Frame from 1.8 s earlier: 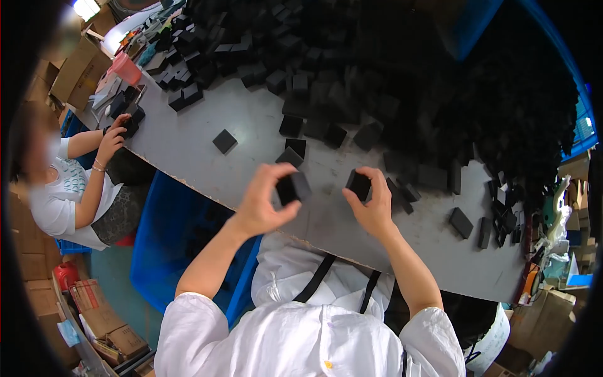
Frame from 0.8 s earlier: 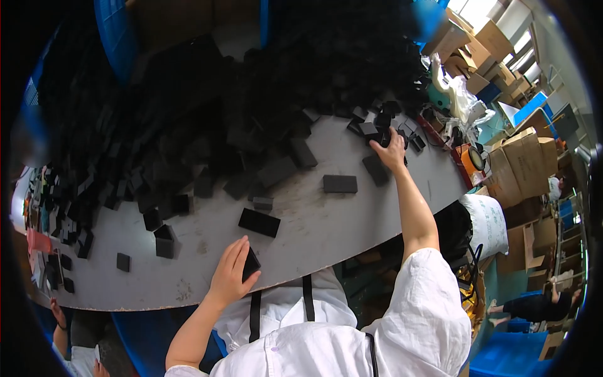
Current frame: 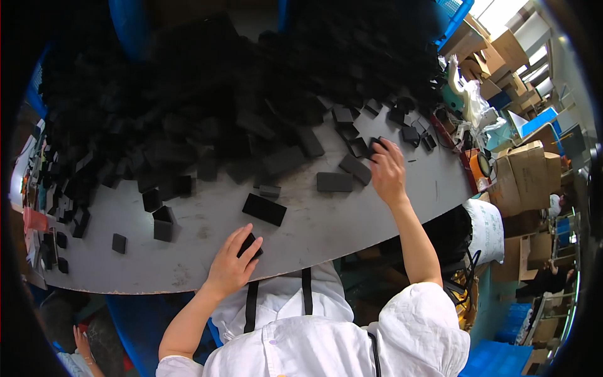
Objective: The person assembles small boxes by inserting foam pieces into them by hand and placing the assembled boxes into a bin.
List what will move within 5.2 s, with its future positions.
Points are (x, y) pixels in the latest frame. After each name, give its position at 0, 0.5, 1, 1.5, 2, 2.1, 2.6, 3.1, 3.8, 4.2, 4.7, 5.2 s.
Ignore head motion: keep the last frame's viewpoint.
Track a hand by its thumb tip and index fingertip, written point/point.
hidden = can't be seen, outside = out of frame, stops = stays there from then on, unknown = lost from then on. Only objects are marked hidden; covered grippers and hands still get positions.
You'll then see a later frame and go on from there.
small black box base: (250, 248) (255, 248) (264, 243) (268, 247) (273, 244) (273, 241) (280, 240) (281, 235) (276, 239) (265, 245) stops
small black box lid: (375, 146) (386, 146) (292, 221) (280, 241) (284, 240) (283, 234) (288, 234) (288, 224) (284, 234) (275, 234) stops
left hand: (258, 262)/(262, 237) (260, 262)/(262, 238) (267, 256)/(258, 222) (278, 254)/(273, 218) (287, 256)/(277, 219) (287, 253)/(278, 217) (280, 248)/(283, 211) (285, 249)/(276, 208) (285, 246)/(277, 209) (279, 252)/(263, 225) (273, 251)/(261, 221) (273, 252)/(264, 222)
right hand: (376, 161)/(378, 157) (409, 175)/(414, 160) (297, 243)/(289, 224) (281, 257)/(272, 243) (291, 254)/(278, 238) (295, 245)/(284, 228) (299, 248)/(278, 237) (298, 235)/(285, 219) (295, 243)/(278, 238) (288, 249)/(271, 240) stops

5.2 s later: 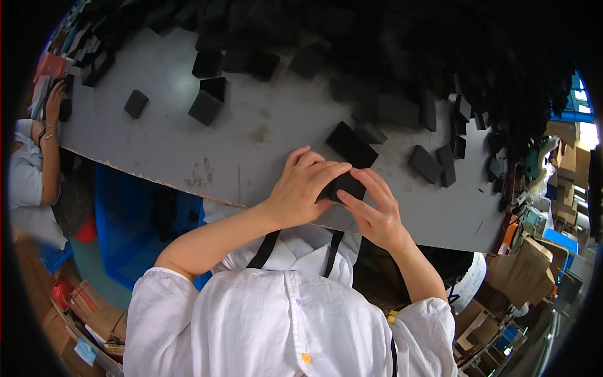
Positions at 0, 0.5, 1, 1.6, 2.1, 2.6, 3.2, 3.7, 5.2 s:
small black box base: (334, 188) (339, 187) (342, 195) (339, 212) (339, 242) (338, 254) (329, 225) (316, 204) (294, 177)
small black box lid: (350, 187) (350, 188) (355, 198) (349, 214) (348, 243) (351, 255) (340, 225) (333, 204) (351, 171)
left hand: (332, 199)/(350, 165) (340, 210)/(359, 170) (342, 224)/(346, 166) (342, 237)/(346, 181) (340, 260)/(355, 199) (341, 273)/(361, 217) (336, 248)/(320, 182) (324, 222)/(322, 174) (286, 195)/(290, 186)
right hand: (350, 205)/(342, 192) (348, 204)/(360, 182) (342, 216)/(363, 186) (333, 232)/(350, 203) (351, 231)/(333, 189) (387, 197)/(319, 176) (383, 184)/(342, 149) (351, 188)/(333, 166) (357, 165)/(354, 144)

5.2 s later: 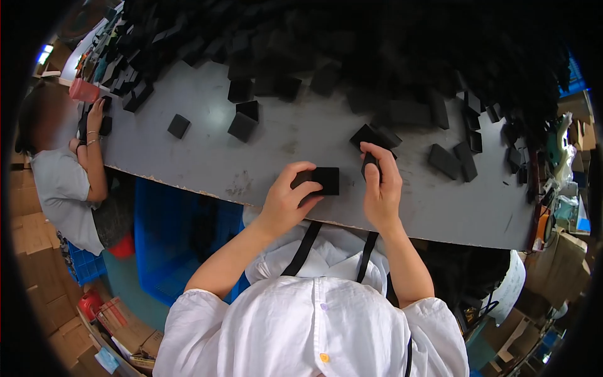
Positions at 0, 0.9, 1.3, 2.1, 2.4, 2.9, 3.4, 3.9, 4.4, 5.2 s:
small black box base: (323, 181) (314, 171) (320, 171) (322, 170) (312, 175) (315, 174) (321, 177) (330, 188) (361, 185) (345, 178)
small black box lid: (370, 167) (361, 162) (361, 161) (350, 166) (327, 172) (335, 167) (331, 171) (344, 185) (471, 270) hidden
left hand: (318, 198)/(320, 188) (308, 188)/(306, 171) (311, 193)/(309, 177) (324, 189)/(326, 140) (326, 188)/(321, 136) (328, 187)/(324, 141) (330, 185)/(330, 144) (340, 214)/(342, 157) (359, 204)/(372, 178) (347, 192)/(356, 165)
right hand: (374, 160)/(370, 144) (366, 175)/(363, 150) (366, 175)/(363, 149) (355, 182)/(352, 155) (334, 190)/(320, 169) (343, 188)/(327, 169) (338, 188)/(322, 174) (345, 196)/(345, 171) (478, 278)/(472, 273) (479, 176)/(486, 171)

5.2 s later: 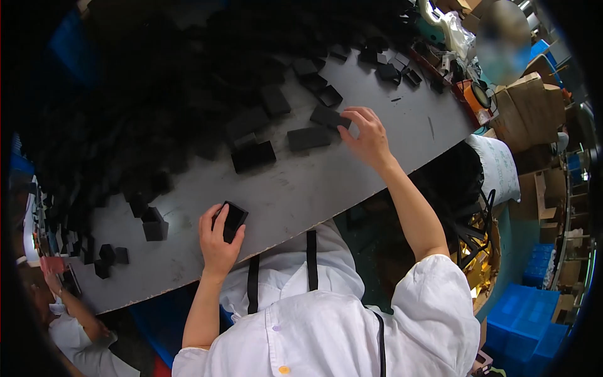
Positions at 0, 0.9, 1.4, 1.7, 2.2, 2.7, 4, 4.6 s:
small black box base: (230, 221) (230, 227) (225, 235) (228, 234) (227, 236) (219, 234) hidden hidden
small black box lid: hidden (258, 197) (231, 225) (233, 224) (229, 229) (221, 229) hidden hidden
small black box base: hidden hidden hidden hidden hidden hidden (112, 232) (208, 233)
left hand: (242, 228)/(228, 206) (242, 240)/(216, 211) (242, 237)/(214, 209) (242, 236)/(218, 211) (240, 236)/(211, 208) (220, 242)/(210, 218) (121, 237)/(118, 242) (223, 244)/(197, 222)
right hand: (344, 125)/(346, 114) (263, 206)/(252, 183) (245, 236)/(224, 231) (247, 233)/(225, 230) (231, 230)/(213, 211) (229, 203)/(211, 185) (209, 150)/(198, 141) (242, 161)/(230, 143)

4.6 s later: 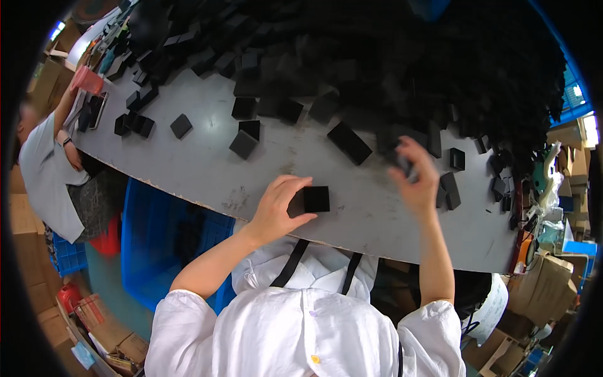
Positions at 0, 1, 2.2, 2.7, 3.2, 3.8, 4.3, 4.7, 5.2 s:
small black box base: (315, 199) (179, 252) hidden hidden hidden hidden hidden hidden hidden
small black box base: (243, 144) (243, 144) (323, 199) (315, 195) (316, 195) (310, 200) (316, 202) hidden hidden
black foam insert: (250, 129) (250, 129) (330, 196) hidden hidden hidden hidden hidden hidden
small black box lid: hidden hidden hidden (447, 122) (362, 191) (321, 197) (319, 199) hidden hidden
small black box base: hidden hidden hidden hidden hidden hidden (244, 68) (241, 66) (287, 175)
left hand: (313, 215)/(313, 180) (202, 168)/(204, 121) (329, 215)/(338, 178) (318, 212)/(325, 173) (313, 214)/(329, 194) (319, 212)/(316, 167) (315, 216)/(323, 182) (254, 76)/(242, 54) (278, 191)/(296, 178)
right hand: (393, 170)/(401, 150) (259, 178)/(251, 150) (336, 194)/(342, 193) (450, 117)/(452, 113) (361, 198)/(368, 175) (329, 217)/(316, 201) (323, 216)/(315, 203) (346, 157)/(345, 131) (459, 146)/(473, 137)

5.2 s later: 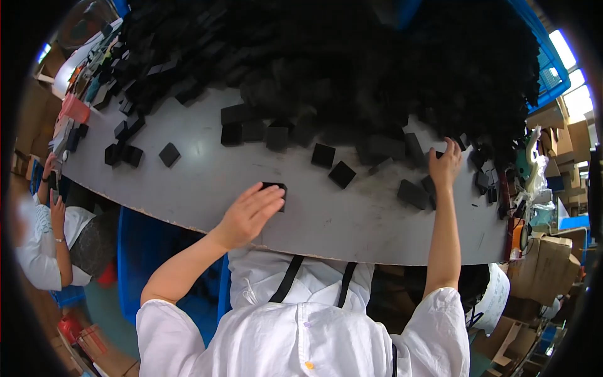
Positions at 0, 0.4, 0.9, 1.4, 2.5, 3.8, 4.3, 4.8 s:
small black box base: (274, 195) (276, 212) (287, 216) (300, 213) (288, 210) hidden hidden hidden
small black box lid: (435, 161) (435, 161) (435, 161) (436, 159) (331, 197) hidden hidden hidden
rectangular black box piece: (413, 194) (413, 194) (413, 194) (413, 194) (413, 194) (409, 197) (352, 186) (337, 180)
left hand: (268, 212)/(283, 198) (282, 226)/(282, 193) (294, 229)/(290, 186) (299, 228)/(312, 199) (290, 227)/(301, 206) (253, 238)/(270, 188) (324, 151)/(331, 121) (232, 121)/(220, 128)
right hand: (437, 148)/(450, 137) (319, 218)/(315, 202) (306, 202)/(306, 201) (440, 162)/(444, 159) (332, 209)/(334, 184) (412, 209)/(422, 186) (354, 182)/(353, 173) (326, 190)/(332, 172)

